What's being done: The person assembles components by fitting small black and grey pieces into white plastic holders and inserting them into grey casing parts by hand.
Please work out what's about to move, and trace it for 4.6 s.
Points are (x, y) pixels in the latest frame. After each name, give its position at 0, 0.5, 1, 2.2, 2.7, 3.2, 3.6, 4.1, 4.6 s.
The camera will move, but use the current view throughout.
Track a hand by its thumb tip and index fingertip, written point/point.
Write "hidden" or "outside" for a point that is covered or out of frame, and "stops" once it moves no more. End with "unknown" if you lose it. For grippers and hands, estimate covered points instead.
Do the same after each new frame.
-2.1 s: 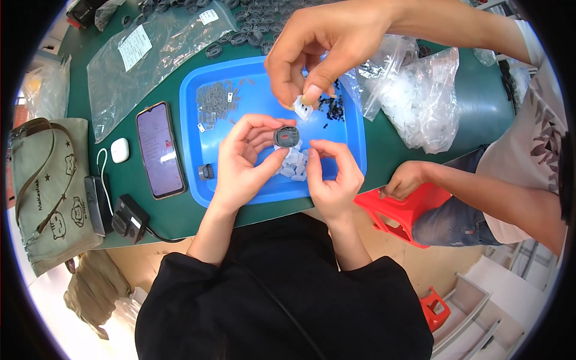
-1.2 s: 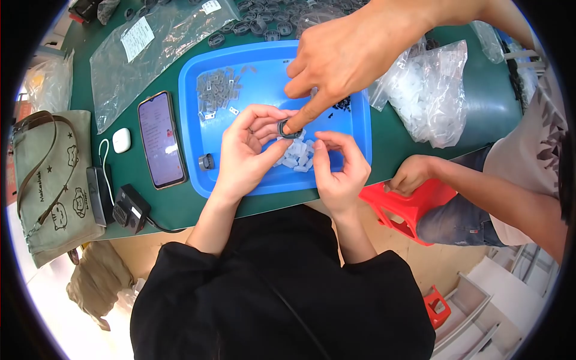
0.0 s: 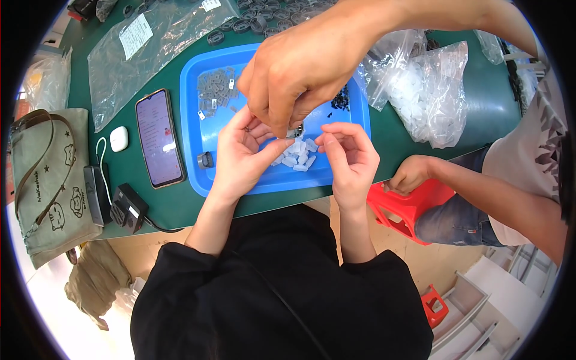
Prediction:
white plastic holder: (306, 96) (306, 96) (288, 128) (292, 127) (294, 131) stops
left hand: (289, 141)/(278, 102) (290, 141)/(279, 110) (287, 138)/(272, 97) (293, 144)/(284, 115) (282, 136)/(283, 118) (280, 137)/(281, 123) (284, 137)/(285, 123) stops
right hand: (325, 139)/(324, 128) (325, 139)/(323, 129) (308, 143)/(307, 123) (304, 136)/(305, 115) (304, 140)/(304, 118) (301, 145)/(300, 124) (297, 141)/(298, 120) (296, 138)/(297, 123) (293, 138)/(294, 122)

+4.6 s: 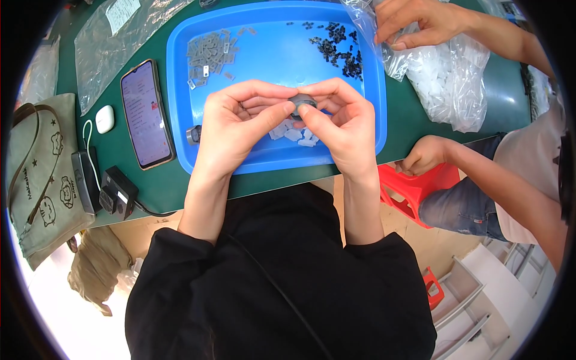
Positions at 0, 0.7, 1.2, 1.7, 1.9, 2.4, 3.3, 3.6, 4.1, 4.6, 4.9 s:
dark grey round casing: (301, 105) (295, 104) (293, 105) (292, 101) (293, 98) (289, 97) (295, 104) (304, 111) (310, 119) (304, 118) (305, 116)
white plastic holder: (301, 103) (294, 103) (293, 103) (291, 98) (293, 96) (288, 95) (295, 103) (302, 110) (309, 117) (302, 118) (305, 112)
left hand: (287, 108)/(290, 91) (285, 105)/(286, 92) (286, 102)/(285, 91) (285, 101)/(283, 87) (287, 105)/(283, 85) (284, 106)/(278, 89) (284, 99)/(289, 88) (287, 107)/(290, 97) (293, 118)/(297, 105) (288, 111)/(288, 103) (294, 115)/(295, 98)
right hand: (299, 108)/(300, 90) (296, 104)/(294, 91) (295, 103)/(295, 90) (292, 102)/(291, 86) (298, 102)/(296, 79) (290, 109)/(291, 85) (301, 101)/(298, 86) (305, 111)/(308, 92) (300, 122)/(310, 96) (301, 119)/(314, 96) (302, 119)/(316, 96)

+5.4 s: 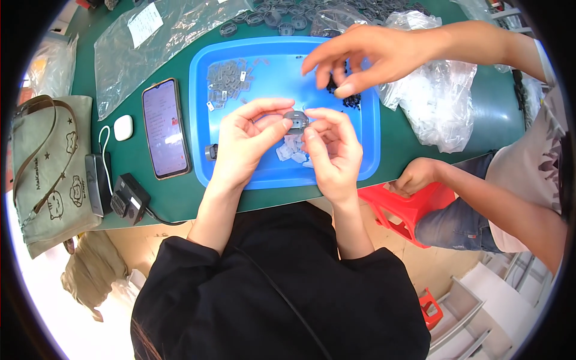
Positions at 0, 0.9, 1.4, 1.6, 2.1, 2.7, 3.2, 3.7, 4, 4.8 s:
dark grey round casing: (295, 122) (411, 102) stops
white plastic holder: (295, 121) (414, 103) stops
left hand: (288, 121)/(289, 99) (259, 101)/(268, 107) (288, 149)/(286, 150) (285, 155)/(281, 151) (284, 149)/(282, 142) (273, 139)/(274, 135) (285, 135)/(283, 121) (261, 144)/(241, 136) (240, 148)/(226, 143) (307, 172)/(292, 155)
right hand: (305, 135)/(312, 113) (331, 141)/(333, 134) (324, 164)/(327, 162) (322, 164)/(323, 163) (320, 163)/(319, 161) (321, 165)/(321, 161) (321, 169)/(321, 167) (319, 169)/(318, 164) (317, 172)/(317, 167) (318, 177)/(319, 172)

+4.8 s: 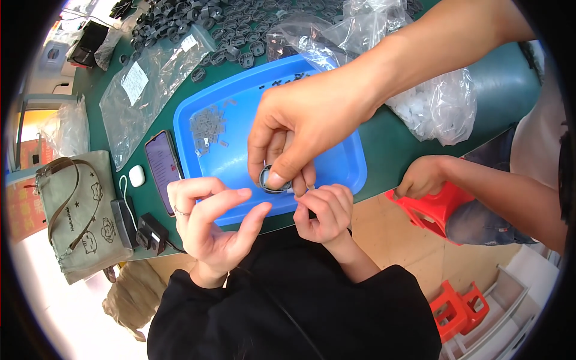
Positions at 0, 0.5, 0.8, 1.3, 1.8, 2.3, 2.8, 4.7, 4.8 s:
dark grey round casing: (274, 179) (274, 179) (266, 183) (265, 202) (274, 192) (280, 206) (284, 242) (291, 203) (293, 202)
white plastic holder: (272, 179) (272, 179) (265, 183) (263, 203) (269, 195) (273, 209) (269, 247) (274, 210) (275, 209)
left hand: (267, 204)/(238, 195) (259, 197)/(254, 192) (251, 199)/(246, 198) (244, 223)/(237, 217) (255, 211)/(249, 203) (260, 220)/(245, 199) (259, 272)/(229, 242) (263, 219)/(251, 207) (264, 220)/(252, 209)
right hand: (303, 200)/(301, 196) (304, 197)/(302, 194) (304, 204)/(302, 201) (275, 229)/(265, 217) (274, 200)/(265, 178) (271, 213)/(266, 193) (261, 256)/(263, 238) (266, 215)/(265, 206) (267, 214)/(268, 204)

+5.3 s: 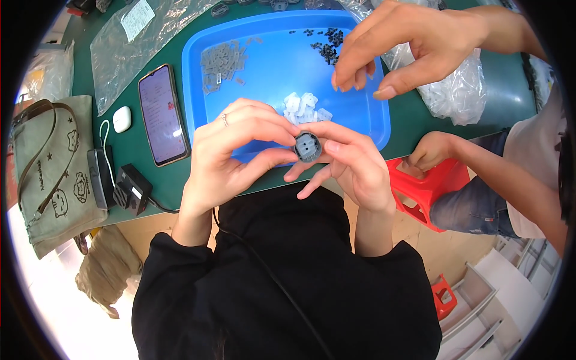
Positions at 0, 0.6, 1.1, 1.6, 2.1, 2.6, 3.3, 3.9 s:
dark grey round casing: (308, 147) (314, 138) (502, 116) stops
white plastic holder: (308, 147) (315, 139) (325, 115) (325, 115) hidden hidden hidden hidden
left hand: (292, 155)/(289, 139) (293, 140)/(277, 127) (297, 132)/(275, 125) (253, 107)/(256, 102) (240, 96)/(233, 72) (244, 92)/(242, 82) (283, 124)/(285, 112) (280, 124)/(280, 110)
right hand: (326, 137)/(295, 128) (334, 137)/(313, 125) (338, 131)/(326, 118) (324, 141)/(327, 135) (319, 138)/(322, 127) (318, 140)/(318, 132) stops

